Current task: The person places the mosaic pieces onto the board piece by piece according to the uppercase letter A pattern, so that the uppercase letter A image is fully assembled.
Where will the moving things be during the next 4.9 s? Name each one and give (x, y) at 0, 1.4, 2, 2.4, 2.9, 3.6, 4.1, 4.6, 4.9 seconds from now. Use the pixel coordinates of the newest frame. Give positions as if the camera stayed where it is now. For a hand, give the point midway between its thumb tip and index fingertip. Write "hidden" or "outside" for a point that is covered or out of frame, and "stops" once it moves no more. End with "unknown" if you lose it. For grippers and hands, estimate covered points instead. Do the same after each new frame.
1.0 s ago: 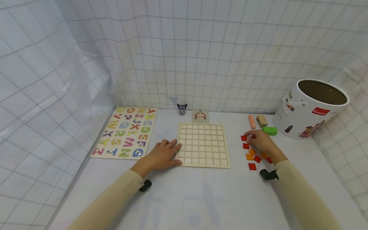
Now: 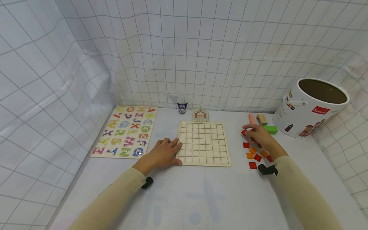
red square mosaic tile: (244, 132) (201, 125) stops
right hand: (237, 130) (196, 125) (195, 124) (205, 120) (266, 133) (263, 138) stops

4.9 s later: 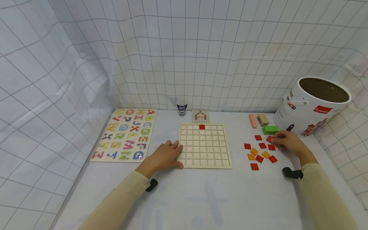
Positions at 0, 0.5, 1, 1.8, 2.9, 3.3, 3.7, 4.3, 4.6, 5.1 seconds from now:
red square mosaic tile: (270, 139) (275, 131) (241, 122) (196, 130) stops
right hand: (265, 139) (267, 130) (234, 122) (191, 130) (192, 132) (233, 133) (257, 133) (251, 138) (252, 138) (249, 131)

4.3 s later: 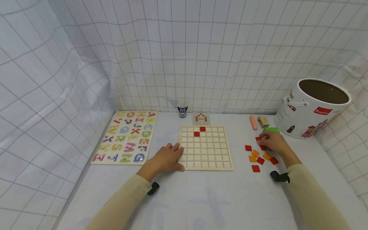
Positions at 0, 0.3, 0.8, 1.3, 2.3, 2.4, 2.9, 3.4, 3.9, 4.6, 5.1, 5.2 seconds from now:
red square mosaic tile: (259, 139) (259, 139) (258, 133) (240, 128) (209, 134) stops
red square mosaic tile: (248, 148) (248, 148) (248, 148) (248, 148) (248, 148) (248, 148) (248, 148) (248, 148) (248, 148) (248, 147) (249, 141) (250, 139)
right hand: (252, 139) (253, 139) (250, 132) (234, 128) (203, 134) (203, 134) (204, 133) (245, 132) (245, 144) (240, 149) (240, 142) (240, 141)

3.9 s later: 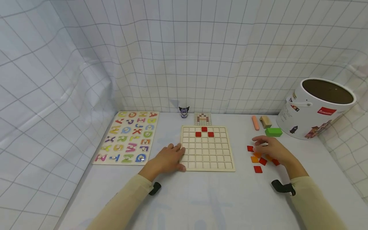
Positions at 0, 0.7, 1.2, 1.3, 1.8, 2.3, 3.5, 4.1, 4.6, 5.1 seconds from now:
red square mosaic tile: (250, 148) (251, 148) (251, 142) (252, 140) (242, 135) (222, 137) (218, 140) stops
right hand: (247, 144) (242, 149) (242, 143) (242, 141) (234, 135) (216, 138) (229, 136) (268, 149) (267, 152) (269, 147)

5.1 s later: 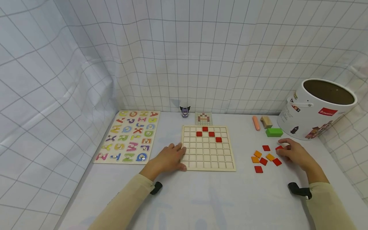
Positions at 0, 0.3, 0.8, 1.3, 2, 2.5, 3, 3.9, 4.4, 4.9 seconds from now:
red square mosaic tile: (279, 148) (278, 142) (230, 133) (199, 136) (193, 138) stops
red square mosaic tile: (266, 148) (266, 148) (266, 148) (266, 148) (266, 148) (266, 148) (266, 148) (265, 148) (273, 140) (260, 137)
right hand: (270, 147) (267, 141) (223, 133) (192, 136) (187, 139) (221, 138) (263, 143) (259, 149) (263, 139) (252, 136)

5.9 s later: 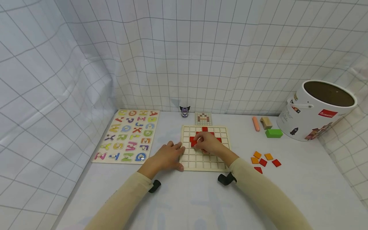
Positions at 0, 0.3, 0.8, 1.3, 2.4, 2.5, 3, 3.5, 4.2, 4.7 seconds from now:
red square mosaic tile: (277, 163) (277, 163) (277, 163) (277, 163) (277, 163) (277, 163) (276, 164) (278, 165) (278, 156) (266, 139)
right hand: (188, 144) (187, 145) (187, 145) (213, 144) (270, 164) (270, 163) (269, 164) (271, 164) (267, 156) (257, 140)

